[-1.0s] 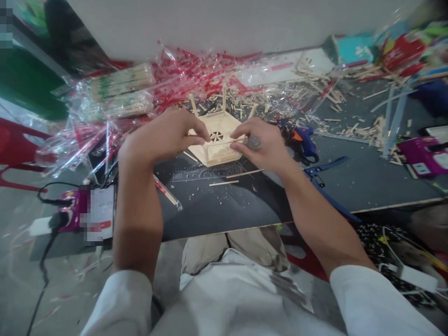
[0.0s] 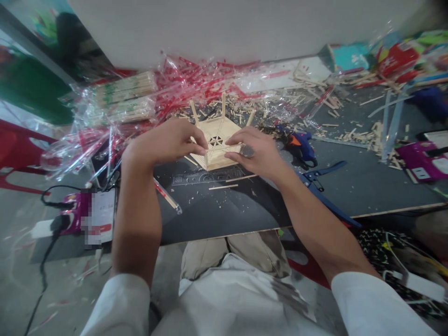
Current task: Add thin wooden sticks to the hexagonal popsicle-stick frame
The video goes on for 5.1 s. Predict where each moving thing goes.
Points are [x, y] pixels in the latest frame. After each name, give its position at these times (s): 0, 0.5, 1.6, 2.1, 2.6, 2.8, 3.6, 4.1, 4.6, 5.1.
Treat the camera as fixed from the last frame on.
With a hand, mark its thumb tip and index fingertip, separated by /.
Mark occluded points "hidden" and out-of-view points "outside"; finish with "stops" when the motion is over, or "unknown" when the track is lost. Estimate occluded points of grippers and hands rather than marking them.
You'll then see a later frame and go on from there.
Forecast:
left hand: [209, 149]/[204, 152] [203, 144]/[197, 148] [193, 153]/[188, 162] [188, 134]/[185, 149] [185, 132]/[184, 140] [184, 135]/[183, 143] [181, 145]/[179, 161] [185, 158]/[178, 167] [184, 149]/[188, 154] [216, 144]/[219, 142]

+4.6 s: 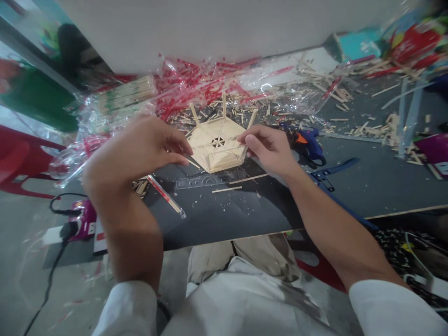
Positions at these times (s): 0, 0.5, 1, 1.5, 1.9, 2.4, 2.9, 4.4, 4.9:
thin wooden stick: [225, 151] [228, 150] [233, 149] [240, 146] [240, 145] [229, 149] [224, 151] [220, 152] [220, 153]
left hand: [184, 154]/[189, 158] [217, 147]/[220, 144] [231, 154]/[227, 150] [240, 148]/[229, 154] [238, 150]/[231, 155] [220, 132]/[218, 139] [211, 158]/[210, 150] [209, 154]/[212, 156] [210, 155]/[214, 159]
right hand: [243, 140]/[239, 143] [236, 158]/[239, 146] [238, 157]/[242, 146] [242, 156]/[245, 147] [241, 154]/[245, 147] [241, 153]/[243, 144] [231, 157]/[232, 148] [228, 154]/[227, 155] [227, 154]/[228, 155]

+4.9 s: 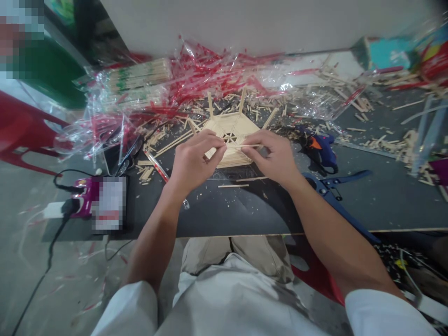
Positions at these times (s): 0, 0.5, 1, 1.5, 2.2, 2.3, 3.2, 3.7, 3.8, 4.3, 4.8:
thin wooden stick: [234, 147] [235, 146] [240, 147] [242, 150] [243, 149] [244, 148] [245, 150] stops
left hand: [223, 147]/[226, 152] [222, 148]/[226, 150] [224, 151]/[223, 145] [219, 146]/[222, 146] [224, 151]/[224, 146] [224, 151]/[224, 146] [221, 152]/[222, 146] [221, 153]/[222, 147] [220, 153]/[222, 147] [218, 151]/[220, 149] [236, 166]/[238, 165]
right hand: [242, 149]/[241, 150] [246, 152]/[253, 143] [260, 142]/[265, 141] [254, 154]/[255, 144] [256, 150]/[258, 147] [256, 150]/[258, 147] [255, 153]/[256, 146] [256, 154]/[256, 146] [256, 154]/[256, 146] [263, 144]/[257, 144] [260, 137]/[264, 139]

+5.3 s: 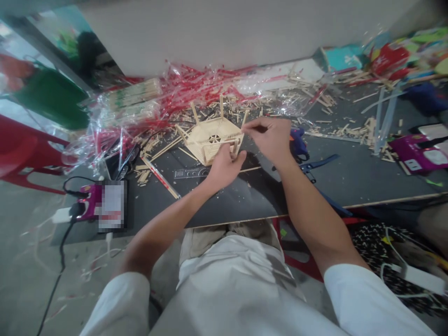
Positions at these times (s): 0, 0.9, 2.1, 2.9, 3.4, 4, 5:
hexagonal popsicle-stick frame: [214, 139] [215, 140] [208, 141] [206, 149] [212, 143] [208, 141] [207, 140]
thin wooden stick: [217, 145] [215, 146] [177, 131] [172, 119] [186, 116] [181, 116] [181, 114]
left hand: [242, 154]/[238, 145] [241, 148]/[240, 148] [215, 159]/[217, 156] [198, 171]/[203, 173] [201, 161]/[202, 162] [198, 178]/[196, 167] [199, 179]/[195, 170]
right hand: [243, 129]/[241, 129] [238, 136]/[239, 137] [237, 137]/[239, 136] [239, 166]/[240, 160] [231, 157]/[235, 154] [228, 155]/[235, 153] [235, 150]/[244, 149]

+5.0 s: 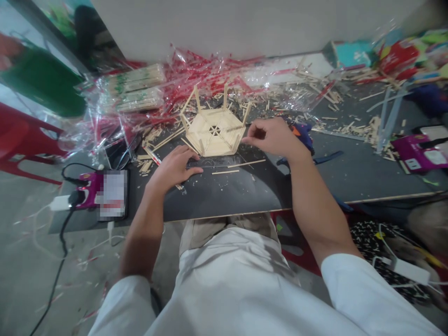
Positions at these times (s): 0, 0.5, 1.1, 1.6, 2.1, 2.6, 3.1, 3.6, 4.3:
thin wooden stick: [188, 100] [188, 100] [188, 100] [188, 100] [188, 100] [188, 100] [188, 100] [180, 100] [178, 102]
clear plastic ruler: [211, 165] [211, 165] [211, 166] [228, 162] [235, 159] [232, 144] [233, 143] [238, 129] [242, 125]
left hand: [202, 170]/[198, 162] [192, 172]/[192, 162] [192, 173]/[192, 162] [199, 164]/[198, 165] [210, 163]/[211, 162] [203, 150]/[199, 150] [207, 142]/[204, 148] [205, 130]/[204, 140] [203, 129]/[201, 139]
right hand: [241, 142]/[251, 141] [246, 130]/[249, 131] [245, 129]/[249, 131] [259, 118]/[254, 123] [246, 160]/[249, 154] [256, 142]/[260, 143] [254, 135]/[260, 137] [263, 131]/[271, 118] [245, 124]/[248, 128]

